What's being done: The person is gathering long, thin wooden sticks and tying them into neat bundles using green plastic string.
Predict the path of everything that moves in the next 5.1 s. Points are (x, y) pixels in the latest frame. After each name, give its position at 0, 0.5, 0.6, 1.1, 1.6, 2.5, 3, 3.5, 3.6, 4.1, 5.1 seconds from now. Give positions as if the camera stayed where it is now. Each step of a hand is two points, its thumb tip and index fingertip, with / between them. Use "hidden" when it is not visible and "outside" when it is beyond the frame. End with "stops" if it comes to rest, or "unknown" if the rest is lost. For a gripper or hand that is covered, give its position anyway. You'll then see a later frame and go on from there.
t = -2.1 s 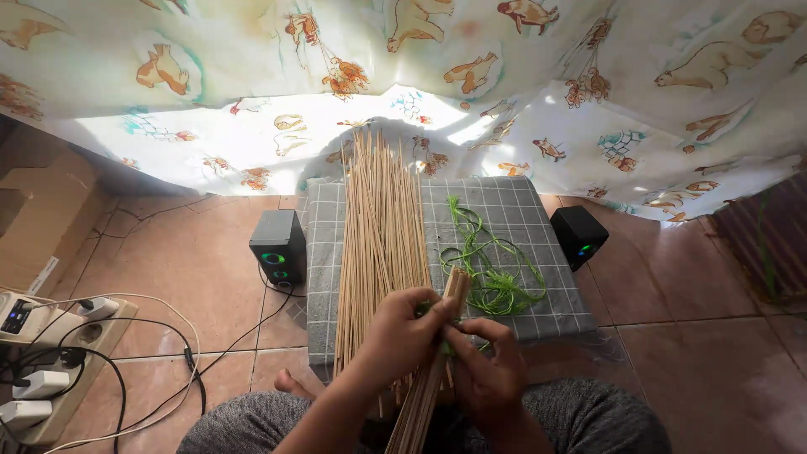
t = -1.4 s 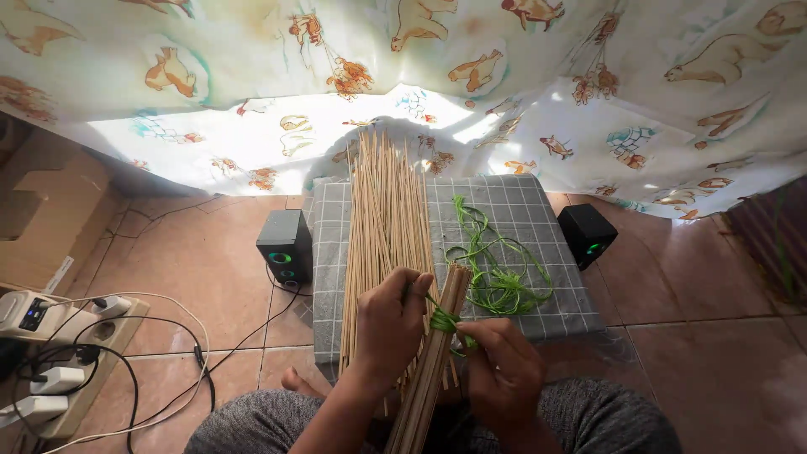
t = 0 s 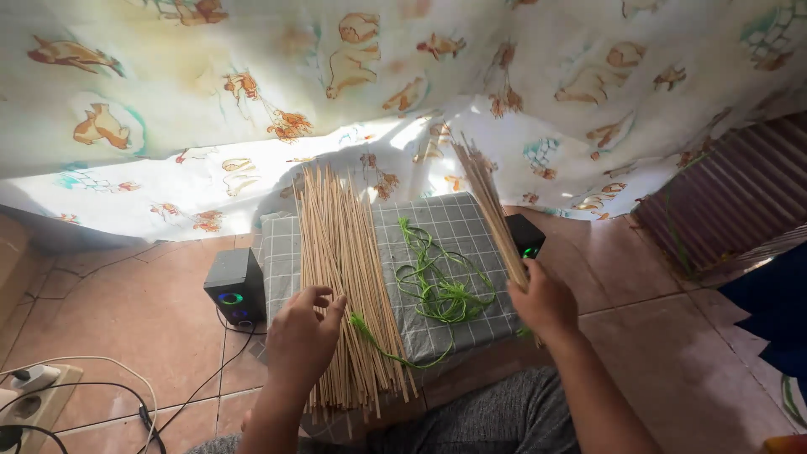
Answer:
tied bundle of wooden sticks: (502, 237) (483, 243) (490, 255) stops
green plastic string tie: (525, 330) (518, 308) stops
left hand: (339, 299)/(327, 295) (332, 315)/(325, 302) (332, 314)/(324, 298) (321, 316)/(305, 295) (326, 314)/(305, 307) (324, 322)/(311, 299) (332, 312)/(310, 295) (332, 317)/(308, 280) (331, 316)/(309, 278) (333, 307)/(302, 267) (323, 294)/(323, 288)
right hand: (512, 287)/(523, 266) (481, 298)/(489, 273) (447, 336)/(444, 311) (418, 375)/(419, 365) (429, 318)/(440, 284) (335, 389)/(346, 328) (339, 380)/(351, 327) stops

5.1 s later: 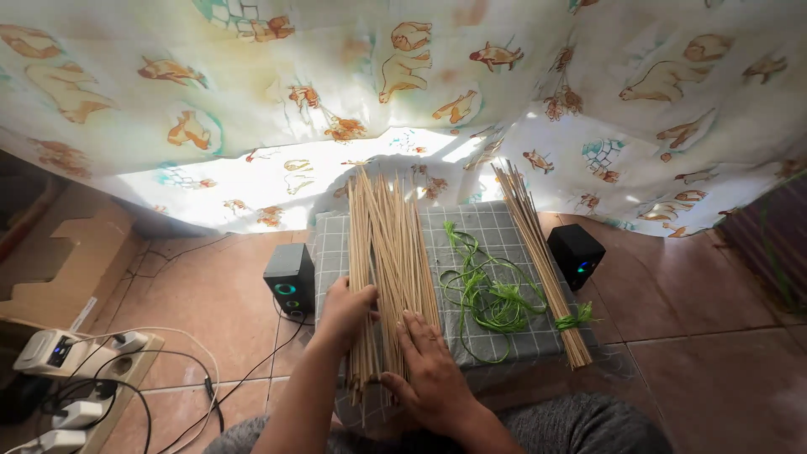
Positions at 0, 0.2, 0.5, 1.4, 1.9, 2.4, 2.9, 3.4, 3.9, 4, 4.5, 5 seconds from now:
bundle of long wooden sticks: (361, 280) (361, 281) (362, 283) (349, 285) (361, 283) (362, 280) (351, 268) (342, 252) (365, 242) (367, 238) (349, 211) (340, 211)
left hand: (370, 293)/(370, 287) (381, 297)/(364, 284) (378, 306)/(365, 287) (361, 300)/(357, 283) (384, 305)/(362, 283) (381, 299)/(365, 283) (374, 291)/(365, 284) (363, 296)/(360, 289) (379, 307)/(376, 296) (379, 305)/(377, 296) (381, 290)/(377, 279) (363, 277)/(357, 281)
right hand: (383, 374)/(399, 326) (384, 374)/(400, 325) (385, 372)/(400, 327) (391, 368)/(409, 323) (391, 374)/(407, 325) (392, 371)/(406, 327) (391, 370)/(405, 328) (386, 372)/(393, 332) (370, 365)/(369, 347) (377, 351)/(371, 343) (384, 340)/(383, 321) (472, 332)/(472, 316)

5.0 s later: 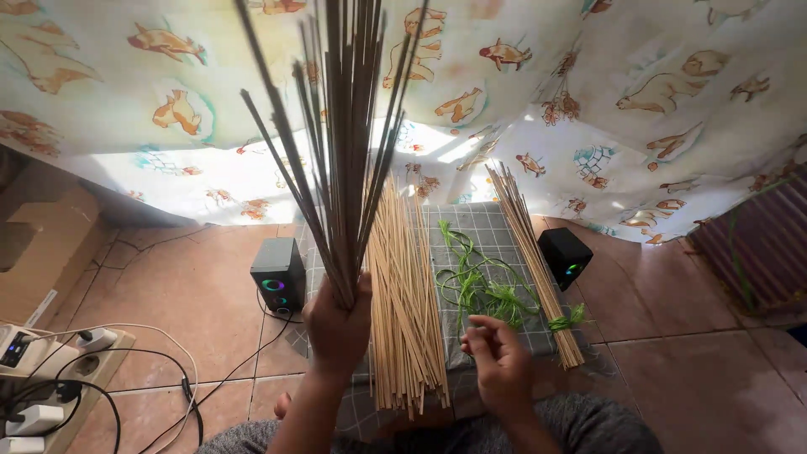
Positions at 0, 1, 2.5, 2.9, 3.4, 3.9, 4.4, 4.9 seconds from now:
bundle of long wooden sticks: (342, 208) (342, 207) (352, 256) (339, 250) (317, 237) (307, 239) (303, 238) (273, 230)
left hand: (365, 278)/(358, 281) (361, 280)/(357, 297) (385, 299)/(386, 303) (375, 294)/(387, 294) (400, 301)/(389, 303) (401, 309)/(389, 303) (394, 306)/(385, 301) (405, 319)/(396, 316)
right hand: (470, 336)/(469, 320) (429, 365)/(434, 351) (548, 384)/(538, 338) (428, 394)/(416, 357) (410, 387)/(409, 345) (420, 360)/(415, 333) (487, 355)/(428, 323) (429, 389)/(419, 370)

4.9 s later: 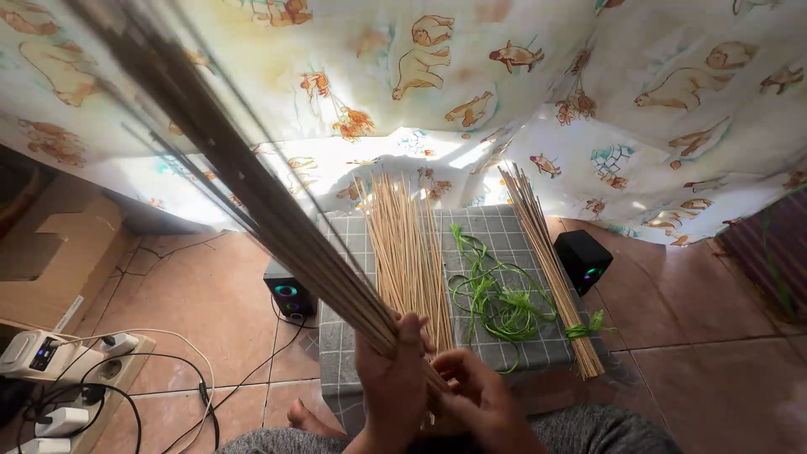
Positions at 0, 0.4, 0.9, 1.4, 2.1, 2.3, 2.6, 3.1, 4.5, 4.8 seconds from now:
bundle of long wooden sticks: (284, 233) (357, 222) (245, 198) (306, 192) (387, 219) (403, 223) (328, 218) (323, 217) (262, 361) (250, 387)
long green plastic string: (499, 305) (499, 305) (499, 305) (499, 305) (480, 331) (474, 335) (478, 326) (471, 325) (476, 325) (508, 315)
left hand: (415, 323)/(406, 319) (460, 350)/(460, 346) (374, 291)/(374, 280) (367, 276)/(370, 269) (427, 315)/(426, 328) (437, 317)/(430, 340) (403, 298)/(410, 301) (422, 305)/(424, 307) (406, 421)/(403, 410) (391, 395)/(385, 385)
right hand: (440, 393)/(431, 373) (433, 405)/(418, 368) (452, 360)/(455, 339) (478, 344)/(477, 330) (460, 363)/(469, 326) (449, 358)/(449, 310) (467, 358)/(451, 343) (441, 363)/(419, 366) (436, 408)/(444, 375) (502, 356)/(485, 331)

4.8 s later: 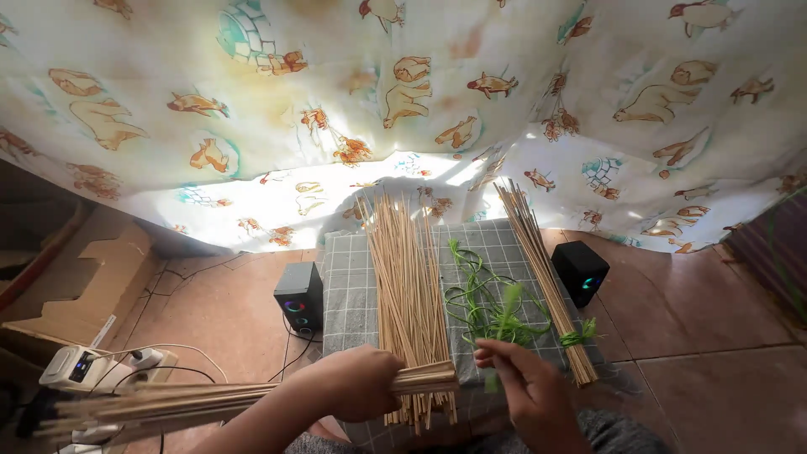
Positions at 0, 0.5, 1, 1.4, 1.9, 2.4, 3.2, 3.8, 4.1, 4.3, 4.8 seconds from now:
bundle of long wooden sticks: (258, 397) (301, 417) (314, 413) (287, 402) (258, 412) (269, 418) (318, 393) (286, 419) (251, 427) (249, 417) (266, 442)
long green plastic string: (497, 328) (462, 333) (462, 337) (461, 341) (467, 365) (477, 347) (467, 353) (475, 392) (482, 357) (476, 368) (460, 382)
left hand: (388, 405)/(383, 397) (430, 424)/(436, 353) (435, 409)/(445, 377) (411, 378)/(414, 372) (429, 413)/(417, 402) (427, 394)/(385, 395) (414, 360)/(402, 375) (418, 419)/(403, 393) outside/(421, 367) outside/(389, 437) outside/(438, 363)
right hand: (493, 367)/(477, 344) (452, 391)/(453, 363) (455, 392)/(448, 383) (448, 408)/(450, 402) (448, 337)/(447, 337) (474, 399)/(464, 403) (422, 426)/(433, 364) (460, 372)/(452, 349) (489, 347)/(480, 338) (474, 350)/(465, 353) (447, 412)/(446, 404)

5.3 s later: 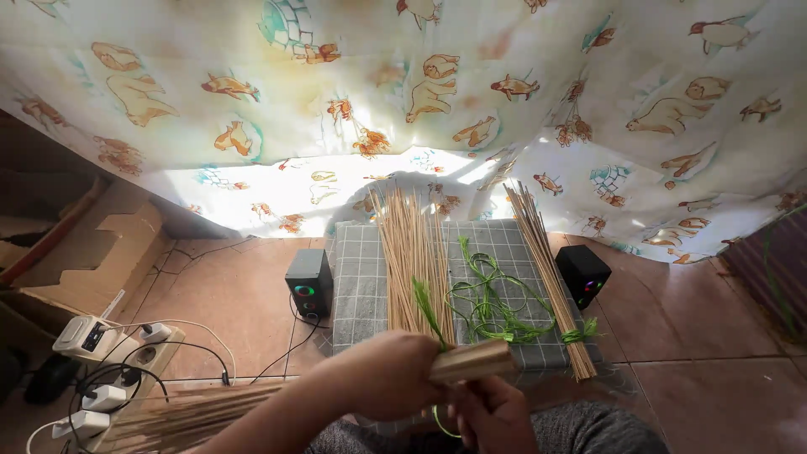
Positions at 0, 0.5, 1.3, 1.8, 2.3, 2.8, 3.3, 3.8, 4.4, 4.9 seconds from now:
bundle of long wooden sticks: (290, 404) (255, 340) (259, 346) (255, 370) (289, 372) (272, 385) (251, 368) (261, 387) (301, 413) (283, 421)
long green plastic string: (451, 343) (483, 344) (476, 359) (481, 362) (486, 373) (488, 398) (471, 404) (471, 384) (464, 372) (477, 416)
left hand: (440, 396)/(436, 388) (407, 357)/(395, 361) (409, 360)/(400, 367) (417, 356)/(408, 359) (441, 353)/(424, 358) (452, 390)/(435, 396) (415, 379)/(403, 383) (421, 389)/(411, 380) (428, 381)/(417, 370) (450, 433)/(431, 432)
right hand: (458, 396)/(448, 378) (505, 391)/(501, 382) (497, 380)/(494, 376) (461, 438)/(459, 437) (477, 354)/(466, 356) (470, 361)/(472, 366) (507, 410)/(499, 418) (485, 428)/(470, 424) (457, 413)/(453, 408) (492, 404)/(496, 405)

